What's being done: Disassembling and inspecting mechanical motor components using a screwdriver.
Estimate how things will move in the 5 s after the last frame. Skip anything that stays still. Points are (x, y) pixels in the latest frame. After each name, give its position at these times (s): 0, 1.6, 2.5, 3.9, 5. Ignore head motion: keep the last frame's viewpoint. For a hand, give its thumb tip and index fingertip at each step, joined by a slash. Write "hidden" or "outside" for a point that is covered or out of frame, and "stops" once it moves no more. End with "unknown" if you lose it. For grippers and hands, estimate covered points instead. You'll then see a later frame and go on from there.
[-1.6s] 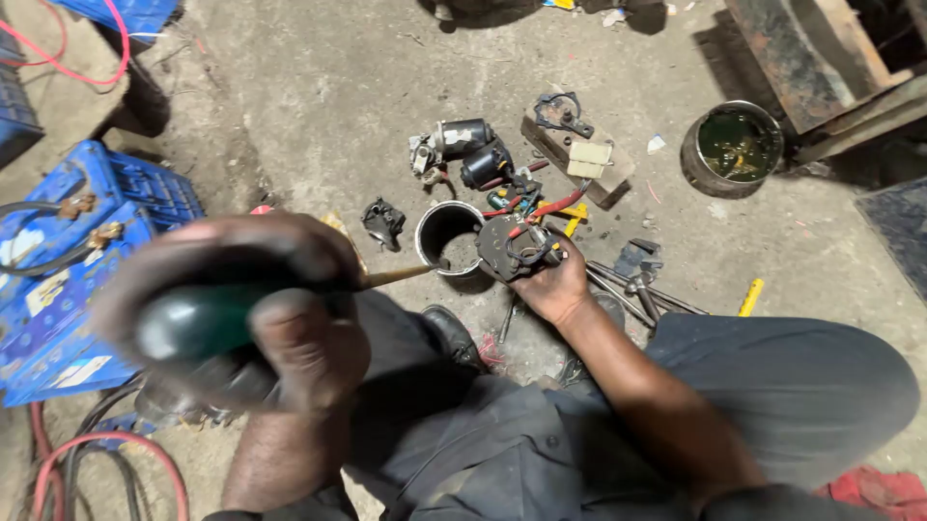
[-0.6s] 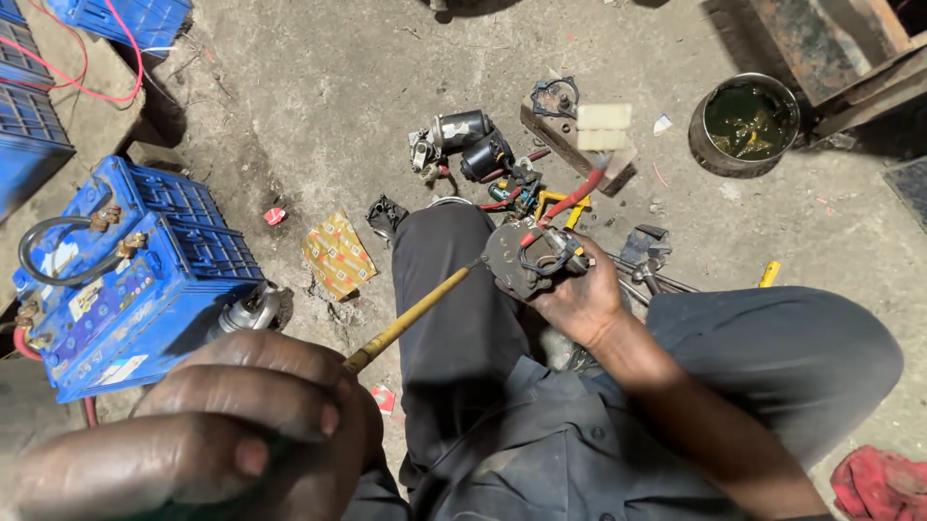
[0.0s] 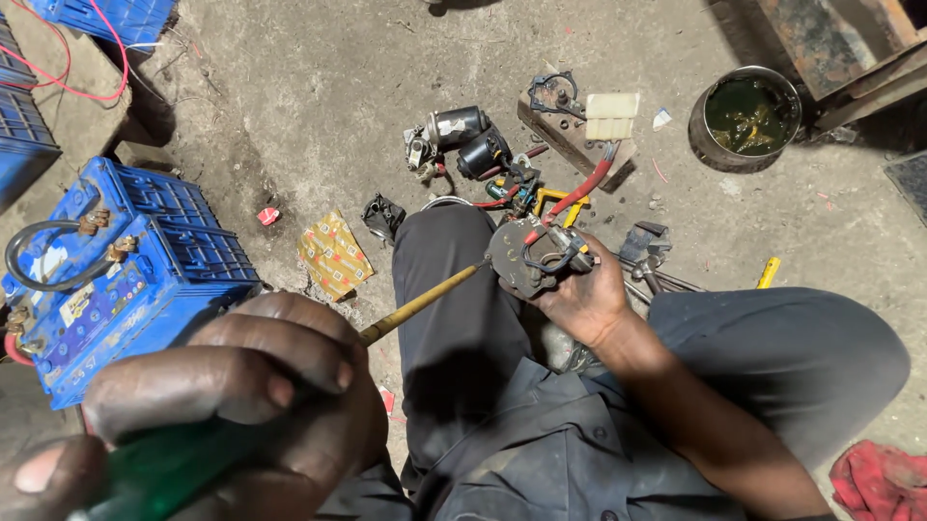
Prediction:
long green-handled screwdriver with yellow shaft: (369, 334) (283, 327) (363, 376) (322, 317) (293, 266)
left hand: (174, 488)/(242, 378) (45, 438)/(95, 353) outside/(57, 445) (418, 290)/(361, 263) (420, 267)/(374, 225)

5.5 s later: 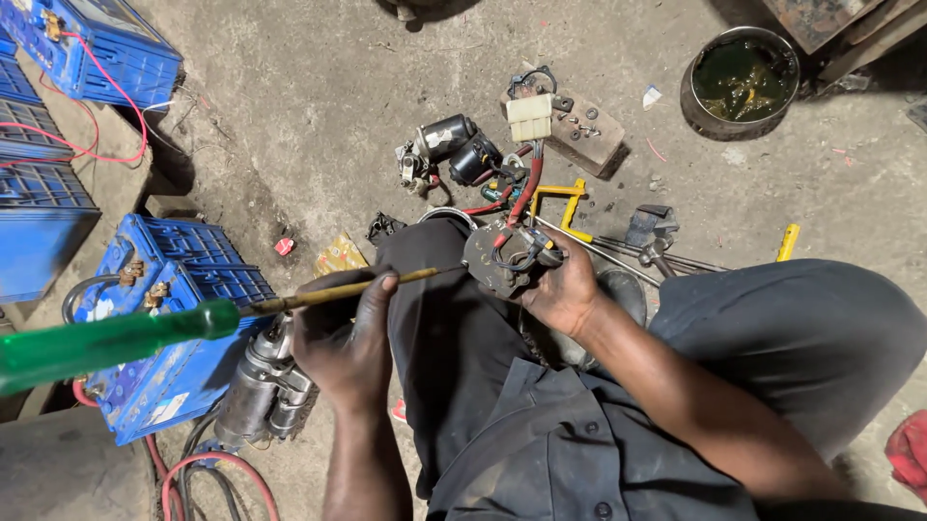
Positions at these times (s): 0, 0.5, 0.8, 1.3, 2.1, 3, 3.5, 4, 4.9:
long green-handled screwdriver with yellow shaft: (258, 308) (241, 351) (305, 353) (316, 346) (438, 393) (392, 398) (392, 396) (411, 410) (408, 407)
left hand: (385, 278)/(350, 267) (374, 301)/(345, 304) (431, 306)/(399, 306) (440, 302)/(409, 303) (514, 373)/(448, 319) (237, 520)/(297, 506) (334, 513)/(342, 494) (268, 503)/(279, 509) unknown

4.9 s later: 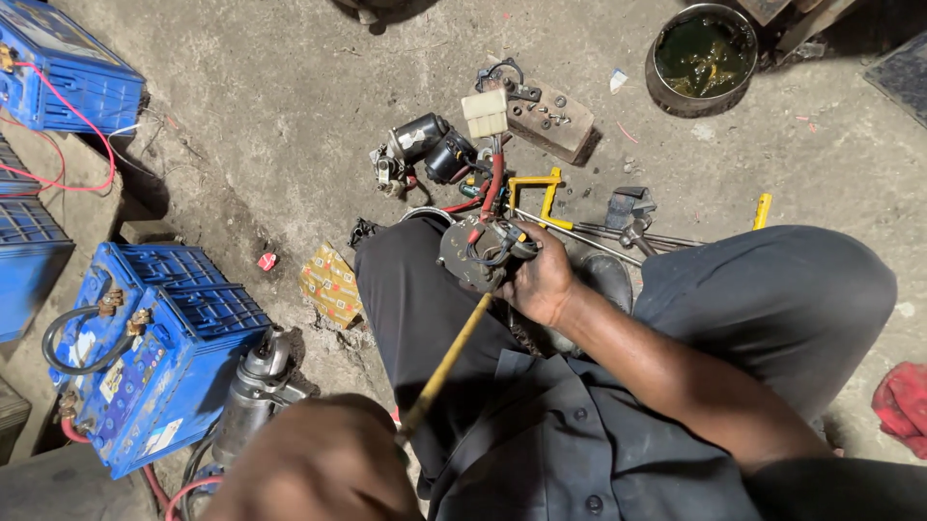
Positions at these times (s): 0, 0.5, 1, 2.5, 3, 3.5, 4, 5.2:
long green-handled screwdriver with yellow shaft: (408, 409) (410, 408) (447, 423) (371, 341) (380, 353) (348, 342) (332, 342) (322, 355)

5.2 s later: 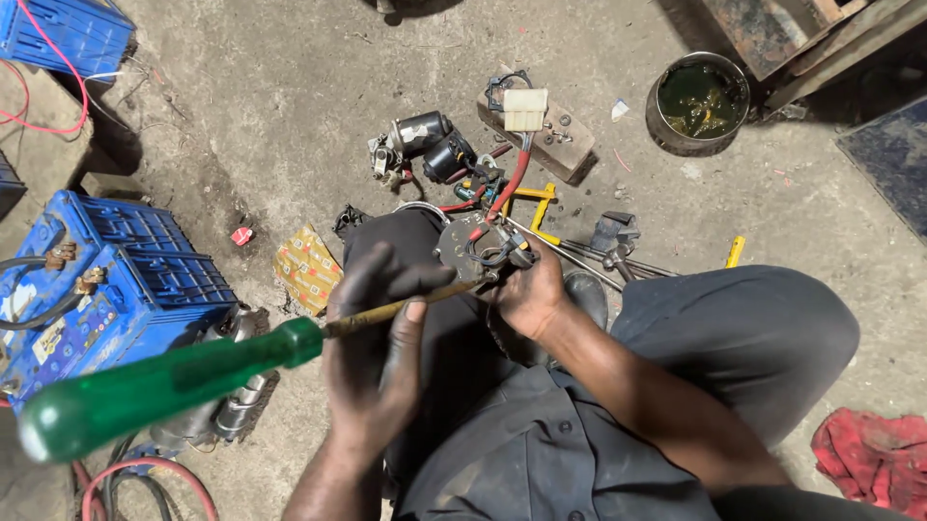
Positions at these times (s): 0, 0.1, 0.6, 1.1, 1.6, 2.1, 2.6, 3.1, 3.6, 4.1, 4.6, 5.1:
long green-handled screwdriver with yellow shaft: (340, 327) (339, 319) (308, 313) (324, 312) (338, 347) (424, 477) (407, 476) (414, 474) (305, 443) (237, 306) (207, 293) (294, 336)
wiper motor with red cable and white connector: (481, 249) (482, 248) (487, 249) (501, 230) (502, 227) (478, 248) (484, 238) (494, 231) (532, 206) (511, 224) (471, 258) (483, 262)
left hand: (431, 303)/(390, 257) (416, 305)/(388, 267) (393, 290)/(364, 263) (390, 294)/(370, 293) (409, 327)/(382, 316) (527, 341)/(515, 307) (509, 337)/(526, 314) (523, 319)/(526, 298) (475, 276)/(488, 257) (407, 212)/(396, 188) (120, 296)/(133, 271) (115, 456)/(170, 407)
right hand: (527, 229)/(488, 227) (528, 229)/(487, 225) (532, 230)/(494, 225) (540, 218)/(493, 204) (544, 211)/(506, 196) (528, 228)/(487, 231) (537, 224)/(496, 224) (546, 216)/(509, 214) (573, 197)/(538, 178) (559, 209)/(529, 197) (511, 236)/(484, 234) (523, 237)/(495, 238)

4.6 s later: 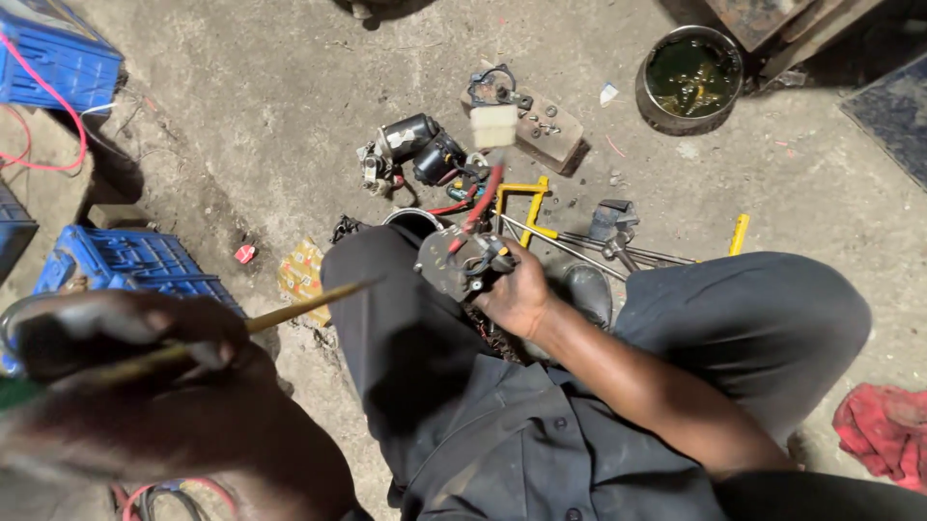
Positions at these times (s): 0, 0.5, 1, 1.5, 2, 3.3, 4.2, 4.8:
long green-handled screwdriver with yellow shaft: (174, 353) (271, 380) (296, 337) (298, 340) (280, 349) (290, 362) (288, 313) (329, 299)
wiper motor with red cable and white connector: (461, 263) (474, 266) (477, 268) (476, 268) (471, 271) (481, 274) (487, 266) (470, 305)
left hand: (80, 373)/(96, 342) outside/(155, 466) outside/(173, 403) (84, 494)/(169, 397) outside/(112, 423) outside (48, 469)/(171, 376) (279, 332)/(325, 304)
right hand: (499, 237)/(472, 238) (511, 237)/(484, 241) (509, 240)/(482, 242) (510, 238)/(488, 246) (506, 242)/(480, 243) (509, 242)/(480, 241) (513, 233)/(482, 236) (479, 275)/(458, 287)

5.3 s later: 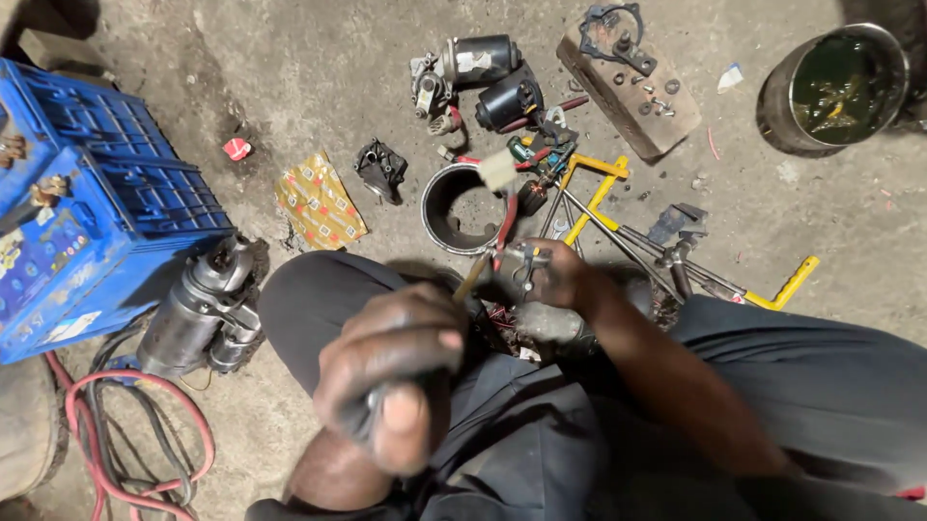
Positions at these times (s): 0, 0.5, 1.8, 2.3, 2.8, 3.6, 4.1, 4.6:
long green-handled screwdriver with yellow shaft: (458, 298) (417, 326) hidden hidden (430, 284) (437, 318) (433, 348) (409, 309)
wiper motor with red cable and white connector: (519, 272) (490, 270) (510, 278) (509, 268) (499, 263) (495, 260) stops
left hand: (394, 392)/(431, 333) (402, 425)/(402, 416) unknown
right hand: (524, 242)/(501, 251) (506, 239)/(486, 245) (517, 245)/(498, 252) (519, 242)/(500, 248) (513, 229)/(495, 234) (508, 222)/(486, 233) stops

